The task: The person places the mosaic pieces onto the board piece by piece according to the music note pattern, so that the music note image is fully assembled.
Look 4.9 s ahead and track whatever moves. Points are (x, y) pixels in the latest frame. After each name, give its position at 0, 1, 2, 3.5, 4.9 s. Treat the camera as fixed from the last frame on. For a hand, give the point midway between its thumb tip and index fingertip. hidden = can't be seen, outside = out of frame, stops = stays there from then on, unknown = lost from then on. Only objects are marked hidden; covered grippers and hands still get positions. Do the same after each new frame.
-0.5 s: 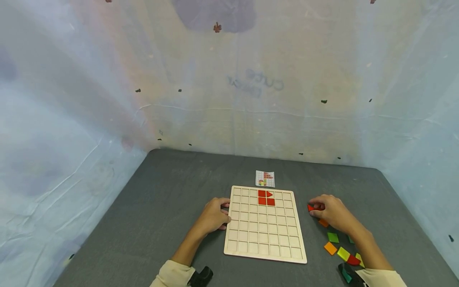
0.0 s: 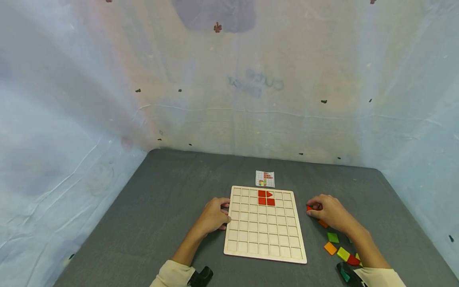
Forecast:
small red triangle tile: (309, 208) (306, 205) (290, 199) (278, 203) (279, 202)
right hand: (304, 211) (301, 208) (284, 202) (276, 205) (304, 202)

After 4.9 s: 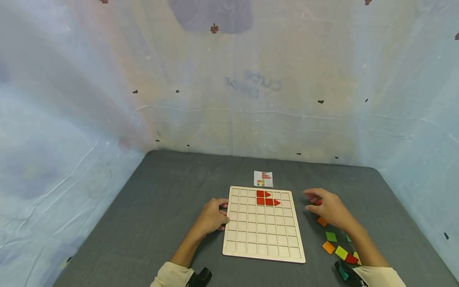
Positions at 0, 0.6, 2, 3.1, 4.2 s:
red square tile: (321, 212) (321, 212) (318, 213) (302, 209) (274, 202)
right hand: (302, 201) (315, 207) (316, 217) (298, 212) (271, 204)

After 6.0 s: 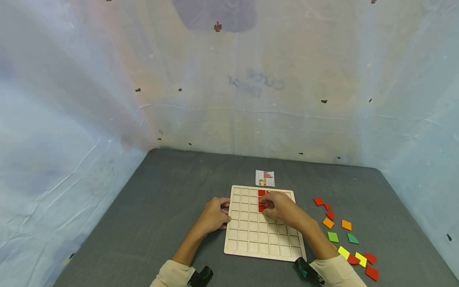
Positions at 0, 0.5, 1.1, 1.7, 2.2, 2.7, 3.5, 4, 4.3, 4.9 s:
red square tile: (318, 202) (318, 202) (318, 202) (318, 202) (318, 202) (317, 206) (312, 206) (304, 204) (299, 203) (286, 204)
right hand: (259, 209) (266, 205) (283, 198) (306, 195) (314, 200) (314, 205) (310, 206) (302, 205) (297, 205) (284, 204)

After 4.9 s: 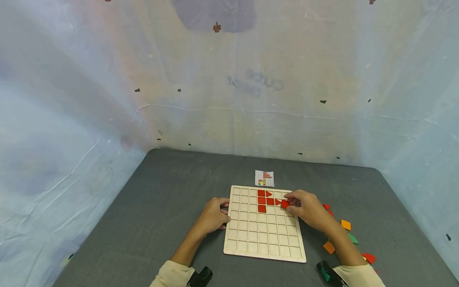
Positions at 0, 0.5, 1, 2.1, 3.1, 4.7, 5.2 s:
red square tile: (285, 204) (276, 206) (272, 208) stops
right hand: (283, 204) (273, 206) (269, 208) (280, 205) (319, 203) (366, 271) (370, 279)

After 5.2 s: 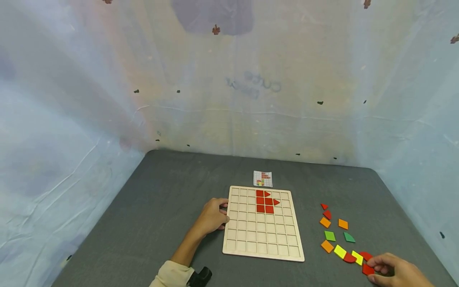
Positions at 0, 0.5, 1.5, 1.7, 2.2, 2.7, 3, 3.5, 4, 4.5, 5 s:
red square tile: (369, 270) (367, 265) (326, 232) (319, 228) (302, 216) (289, 211) (285, 209) (280, 210) stops
right hand: (367, 277) (366, 272) (322, 236) (315, 231) (297, 218) (286, 214) (282, 212) (278, 211) stops

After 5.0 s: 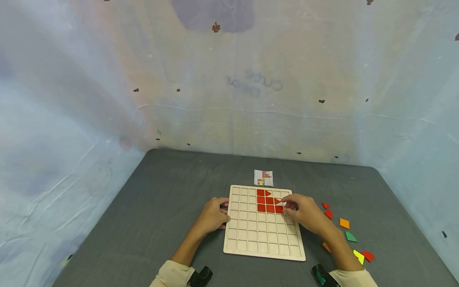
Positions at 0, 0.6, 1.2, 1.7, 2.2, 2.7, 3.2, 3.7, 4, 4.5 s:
small red triangle tile: (326, 206) (326, 206) (326, 206) (326, 206) (325, 206) (323, 208) (316, 205) (305, 204) (299, 205) (293, 207)
right hand: (280, 208) (289, 204) (306, 201) (318, 203) (321, 208) (319, 209) (312, 208) (300, 208) (294, 209) (288, 211)

